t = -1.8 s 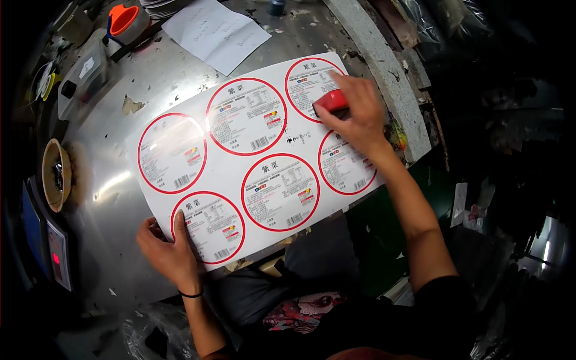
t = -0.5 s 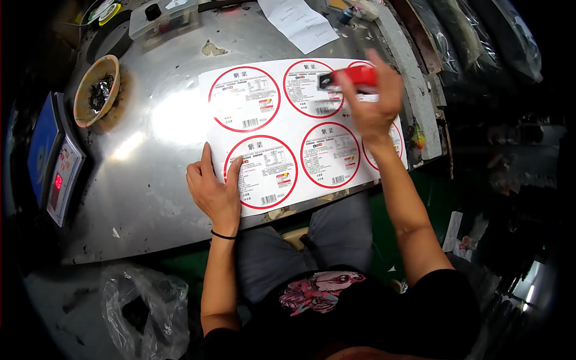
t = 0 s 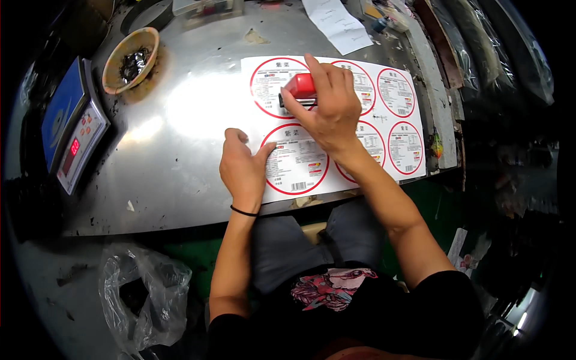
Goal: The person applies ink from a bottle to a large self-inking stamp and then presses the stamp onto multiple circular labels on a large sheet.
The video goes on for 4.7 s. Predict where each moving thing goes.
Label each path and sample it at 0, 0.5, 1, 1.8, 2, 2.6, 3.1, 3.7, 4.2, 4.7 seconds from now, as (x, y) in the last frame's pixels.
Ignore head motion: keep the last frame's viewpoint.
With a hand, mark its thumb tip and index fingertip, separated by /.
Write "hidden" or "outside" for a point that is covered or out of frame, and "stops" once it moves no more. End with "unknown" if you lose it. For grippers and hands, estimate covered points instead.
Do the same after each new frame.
red self-inking stamp: (299, 90) (351, 136) (383, 169) (433, 159) (416, 162) (301, 178) (341, 87) (417, 101) (413, 97) (450, 101)
white sheet of six round labels: (335, 124) (335, 124) (344, 122) (222, 87) (138, 128) (213, 222) stops
white sheet of six round labels: hidden hidden hidden (342, 118) (342, 118) (342, 118) (342, 118) (342, 117) (144, 108) (135, 140)
left hand: (271, 145)/(243, 140) (267, 142)/(245, 142) (262, 139)/(241, 140) (147, 195)/(152, 193) (140, 234)/(143, 235) (202, 199)/(188, 197) (269, 137)/(247, 124) (258, 130)/(245, 129) (118, 226)/(124, 217) (127, 233)/(132, 234)
right hand: (290, 96)/(307, 62) (341, 134)/(369, 105) (369, 164)/(393, 144) (428, 157)/(447, 139) (411, 161)/(425, 144) (291, 180)/(300, 152) (324, 94)/(342, 64) (411, 102)/(427, 85) (407, 99)/(419, 80) (444, 96)/(462, 92)

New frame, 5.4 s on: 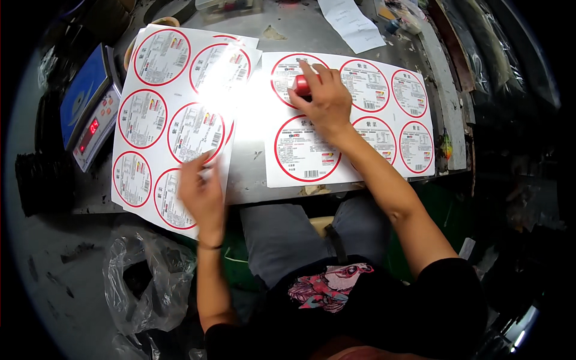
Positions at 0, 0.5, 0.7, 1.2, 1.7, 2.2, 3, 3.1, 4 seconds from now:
red self-inking stamp: (301, 86) (362, 140) (301, 161) (413, 159) (458, 158) (452, 158) (445, 149) (417, 153) (345, 113)
white sheet of six round labels: (351, 119) (351, 119) (351, 119) (346, 111) (348, 102) (137, 124) (155, 123) stops
left hand: (212, 164)/(200, 155) (279, 131)/(251, 118) (279, 129)/(250, 123) (263, 128)/(241, 128) (238, 115)/(237, 116) (130, 215)/(133, 220) (213, 164)/(206, 155) (246, 149)/(232, 137) (276, 139)/(250, 128)
right hand: (293, 91)/(305, 62) (352, 139)/(374, 112) (297, 165)/(304, 135) (404, 157)/(421, 138) (456, 154)/(475, 147) (445, 154)/(466, 141) (454, 144)/(456, 138) (421, 148)/(434, 134) (327, 116)/(357, 88)

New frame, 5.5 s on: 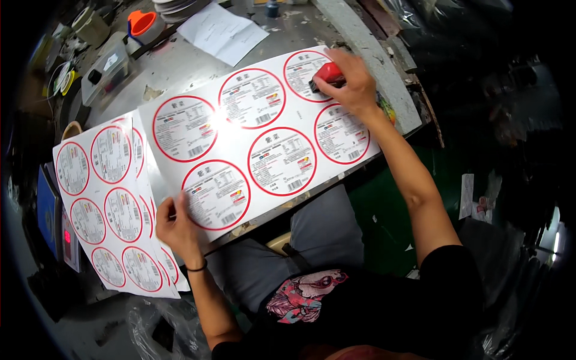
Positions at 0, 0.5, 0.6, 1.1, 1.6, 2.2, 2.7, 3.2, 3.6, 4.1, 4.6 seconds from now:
red self-inking stamp: (326, 77) (321, 84) (320, 84) (248, 104) (185, 131) (225, 215) (357, 151) (352, 150) (277, 186) (178, 145) (289, 89)
white sheet of six round labels: (261, 131) (99, 210) (102, 222) (117, 219) (114, 221) (114, 221) (114, 221) hidden hidden hidden hidden
white sheet of six round labels: hidden (263, 131) (263, 131) (263, 131) (263, 131) (260, 127) (259, 125) (118, 177) (114, 207) (111, 217) (111, 217)
left hand: (182, 196)/(175, 199) (130, 292)/(132, 284) (134, 298)/(138, 292) (139, 291)/(139, 302) (204, 186)/(174, 181) (189, 182)/(176, 186) (175, 181)/(169, 188) (119, 272)/(122, 274) (142, 283)/(147, 293) (195, 191)/(170, 189) (189, 193)/(168, 194)
right hand: (324, 78)/(334, 50) (316, 85)/(320, 57) (314, 86)/(319, 59) (246, 108)/(245, 77) (183, 136)/(183, 99) (228, 217)/(214, 192) (347, 150)/(356, 127) (346, 147)/(352, 126) (270, 184)/(270, 161) (180, 156)/(171, 126) (280, 100)/(283, 68)

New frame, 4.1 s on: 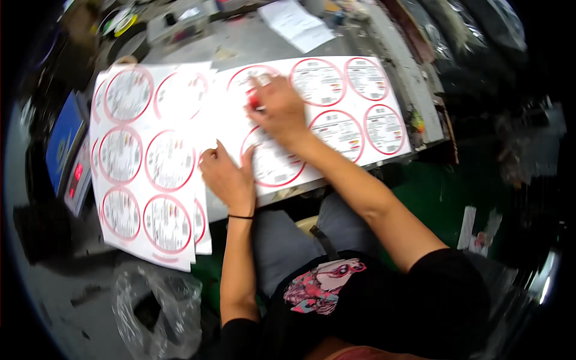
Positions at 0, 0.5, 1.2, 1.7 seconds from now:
red self-inking stamp: (255, 98) (353, 82) (446, 150) (422, 165)
white sheet of six round labels: (311, 114) (305, 121) (301, 99) (141, 138)
left hand: (248, 150)/(223, 143) (237, 154)/(215, 150) (232, 139)/(227, 138) (136, 229)/(142, 232)
right hand: (251, 109)/(256, 79) (344, 89)/(352, 65) (447, 146)/(449, 141) (432, 157)/(427, 151)

